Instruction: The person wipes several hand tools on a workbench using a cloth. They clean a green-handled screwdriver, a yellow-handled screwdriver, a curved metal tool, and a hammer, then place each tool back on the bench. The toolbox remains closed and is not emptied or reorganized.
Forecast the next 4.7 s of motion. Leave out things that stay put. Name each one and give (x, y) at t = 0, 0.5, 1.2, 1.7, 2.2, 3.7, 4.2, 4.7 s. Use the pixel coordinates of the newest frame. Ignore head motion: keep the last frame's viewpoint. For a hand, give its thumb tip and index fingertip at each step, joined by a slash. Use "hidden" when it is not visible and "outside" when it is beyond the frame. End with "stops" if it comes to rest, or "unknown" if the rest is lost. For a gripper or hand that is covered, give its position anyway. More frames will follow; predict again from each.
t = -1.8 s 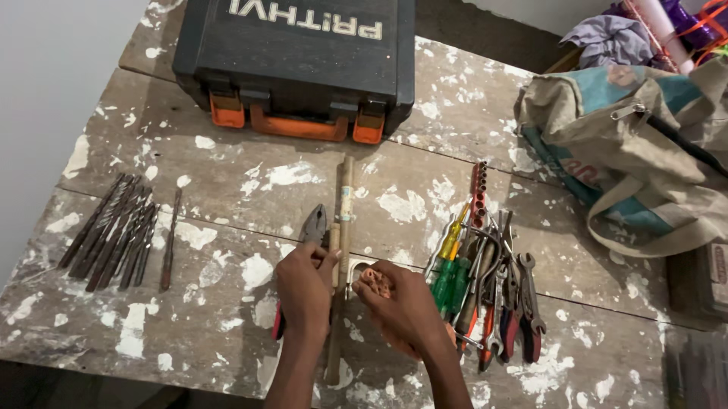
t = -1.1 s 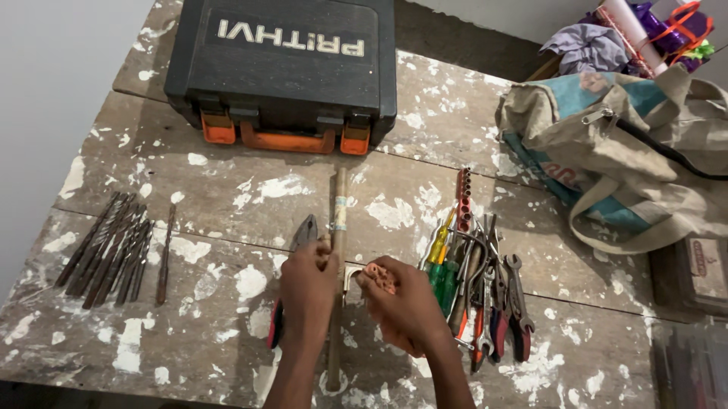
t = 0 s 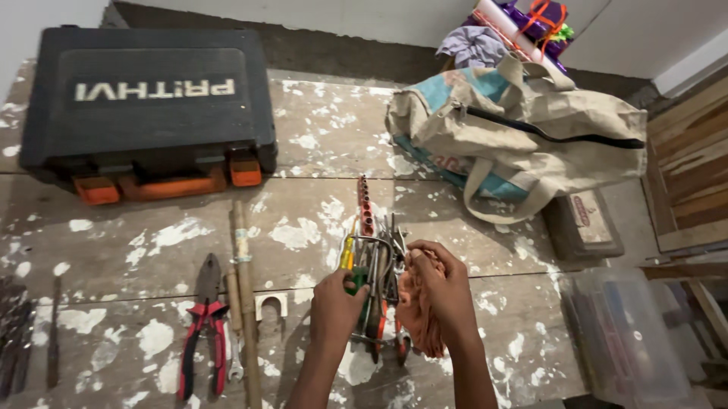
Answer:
orange cloth: (417, 307) (427, 307) (429, 304) (382, 281) (362, 295) (442, 308) (386, 324) (383, 316)
green-handled screwdriver: (361, 275) (361, 275) (362, 278) (348, 216) (321, 225) (318, 212) (344, 209) (330, 206)
left hand: (366, 286)/(351, 275) (370, 291)/(353, 286) (368, 294)/(351, 298) (350, 238)/(357, 227) (301, 219)/(324, 205) (319, 193)/(315, 190) (323, 194)/(344, 187) (311, 190)/(320, 179)
right hand: (416, 253)/(408, 252) (421, 255)/(415, 255) (424, 254)/(418, 249) (369, 238)/(364, 223) (341, 259)/(334, 235) (328, 249)/(348, 230) (344, 260)/(349, 269) (338, 245)/(338, 243)

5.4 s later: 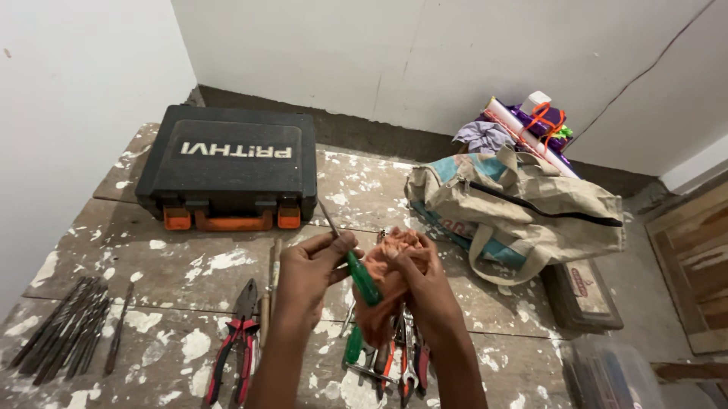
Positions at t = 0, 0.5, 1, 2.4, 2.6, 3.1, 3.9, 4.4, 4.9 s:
orange cloth: (387, 278) (359, 284) (377, 279) (384, 277) (381, 277) (383, 280) (389, 285) (393, 288) (396, 296)
green-handled screwdriver: (350, 257) (333, 237) (344, 234) (352, 239) (351, 236) (357, 245) (356, 234) (358, 232) (366, 226)
left hand: (348, 239)/(350, 240) (333, 238)/(336, 230) (341, 228)/(342, 218) (359, 237)/(360, 240) (351, 234)/(360, 236) (346, 233)/(355, 225) (346, 229)/(355, 220) (356, 224)/(361, 209) (364, 225)/(383, 214)
right hand: (399, 252)/(413, 239) (360, 305)/(357, 251) (363, 282)/(361, 258) (373, 286)/(373, 261) (363, 273)/(371, 259) (384, 273)/(384, 249) (364, 262)/(361, 231) (364, 265)/(361, 253) (398, 254)/(382, 240)

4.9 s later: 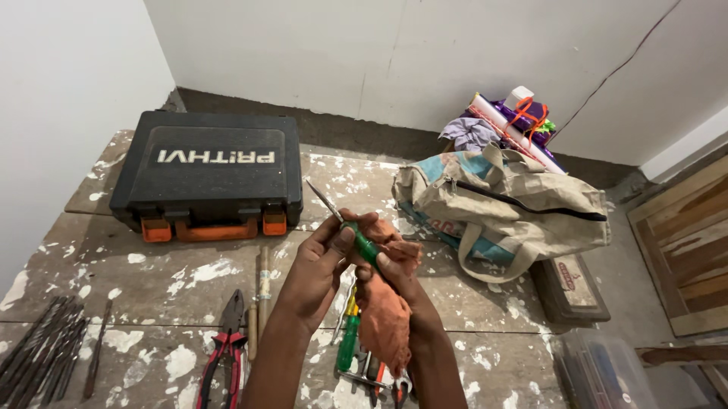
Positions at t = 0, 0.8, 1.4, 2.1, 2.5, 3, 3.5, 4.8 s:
orange cloth: (384, 301) (386, 270) (375, 267) (392, 265) (394, 275) (392, 272) (379, 286) (386, 287)
green-handled screwdriver: (351, 231) (342, 243) (353, 279) (380, 248) (390, 243) (386, 240) (381, 243) (376, 264)
left hand: (349, 230)/(368, 219) (329, 235)/(339, 224) (357, 239)/(368, 227) (369, 241)/(352, 291) (358, 235)/(358, 288) (351, 231)/(349, 286) (351, 245)/(341, 273) (376, 257)/(362, 297)
right hand: (385, 258)/(368, 244) (361, 266)/(378, 263) (373, 257)/(385, 231) (392, 246)/(395, 229) (402, 260)/(396, 233) (406, 255)/(391, 236) (374, 253)/(371, 262) (401, 261)/(389, 244)

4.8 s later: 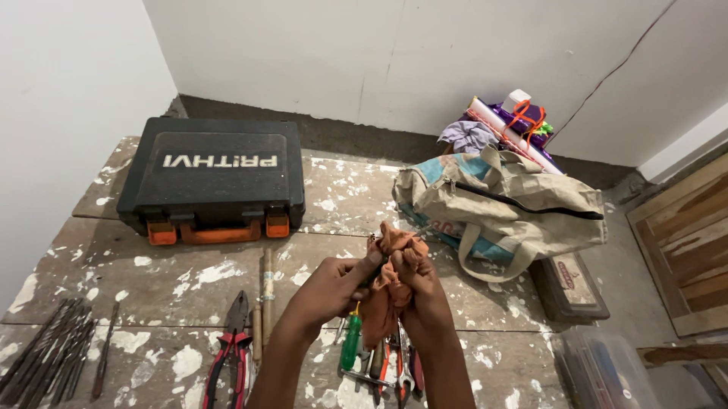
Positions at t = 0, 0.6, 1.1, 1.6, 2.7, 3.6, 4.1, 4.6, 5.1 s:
orange cloth: (387, 284) (387, 279) (393, 274) (436, 272) (430, 257) (401, 252) (403, 262) (411, 266) (416, 267)
green-handled screwdriver: (377, 261) (380, 257) (381, 261) (364, 251) (373, 247) (382, 242) (388, 246) (388, 249) (378, 239)
left hand: (376, 254)/(363, 294) (377, 258)/(367, 286) (377, 258)/(365, 292) (360, 250)/(344, 286) (372, 261)/(363, 248) (377, 244)/(369, 255) (384, 247)/(374, 257) (384, 251)/(373, 260) (369, 235)/(368, 254)
right hand: (401, 258)/(389, 242) (398, 251)/(394, 245) (408, 248)/(399, 243) (457, 246)/(445, 234) (436, 237)/(439, 236) (395, 229)/(404, 223) (418, 228)/(427, 218) (436, 228)/(434, 221) (441, 231)/(436, 223)

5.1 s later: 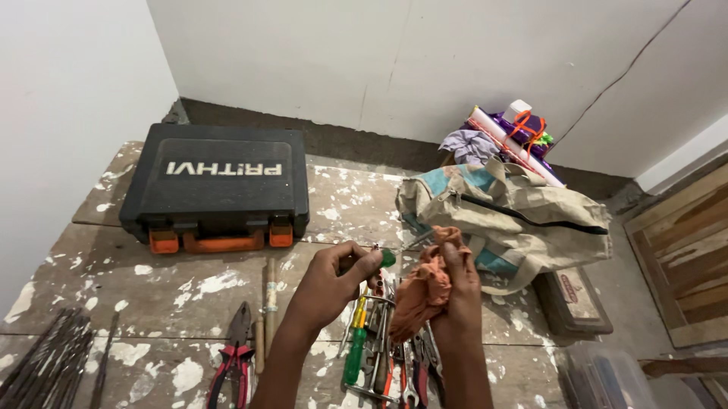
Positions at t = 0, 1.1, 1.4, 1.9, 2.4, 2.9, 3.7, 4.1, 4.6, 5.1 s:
orange cloth: (424, 286) (405, 291) (399, 294) (418, 289) (403, 292) (407, 297) (396, 295) (409, 263) (381, 279) (384, 290)
green-handled screwdriver: (387, 258) (392, 262) (388, 258) (381, 255) (384, 272) (385, 272) (391, 266) (385, 259) (361, 250) (363, 250)
left hand: (378, 254)/(375, 272) (384, 261)/(381, 273) (387, 264)/(375, 265) (370, 251)/(373, 270) (376, 258)/(378, 286) (375, 257)/(380, 298) (387, 265)/(379, 286) (383, 242)/(388, 253) (349, 239)/(384, 236) (348, 244)/(383, 246)
right hand: (450, 250)/(445, 241) (430, 249)/(419, 244) (405, 257)/(395, 249) (408, 264)/(405, 258) (394, 270)/(392, 261) (404, 276)/(399, 268) (396, 269)/(392, 278) (396, 252)/(398, 244) (355, 294)/(365, 244) (352, 323)/(364, 266)

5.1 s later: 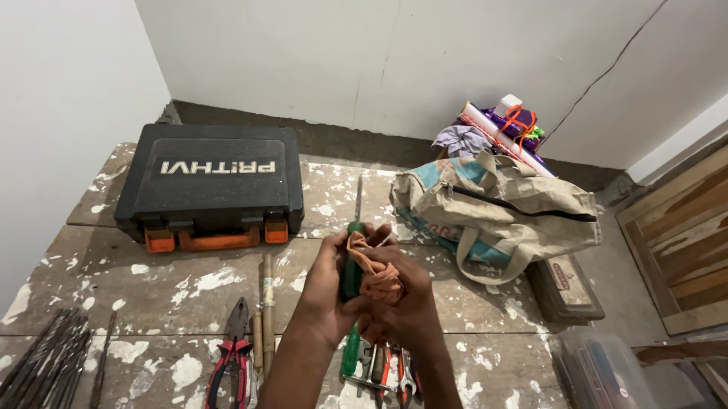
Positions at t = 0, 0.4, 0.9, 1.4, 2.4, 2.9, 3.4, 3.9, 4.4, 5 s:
orange cloth: (377, 275) (372, 282) (368, 279) (352, 280) (359, 275) (376, 279) (396, 336) (394, 329) (393, 292) (403, 264)
green-handled screwdriver: (355, 239) (343, 240) (340, 235) (341, 239) (342, 232) (352, 239) (373, 260) (351, 247) (358, 245) (368, 253)
left hand: (340, 233)/(374, 233) (325, 236)/(361, 241) (325, 220)/(352, 221) (322, 226)/(364, 233) (347, 234)/(353, 224) (338, 229)/(363, 234) (358, 243)/(385, 249) (340, 235)/(354, 231) (349, 238)/(344, 236) (360, 242)/(366, 248)
right hand: (346, 308)/(356, 252) (336, 307)/(358, 245) (338, 303)/(351, 244) (333, 313)/(344, 269) (347, 286)/(360, 249) (354, 291)/(362, 279) (380, 303)/(366, 277) (373, 284)/(365, 274) (390, 246)/(387, 263) (401, 253)/(405, 240)

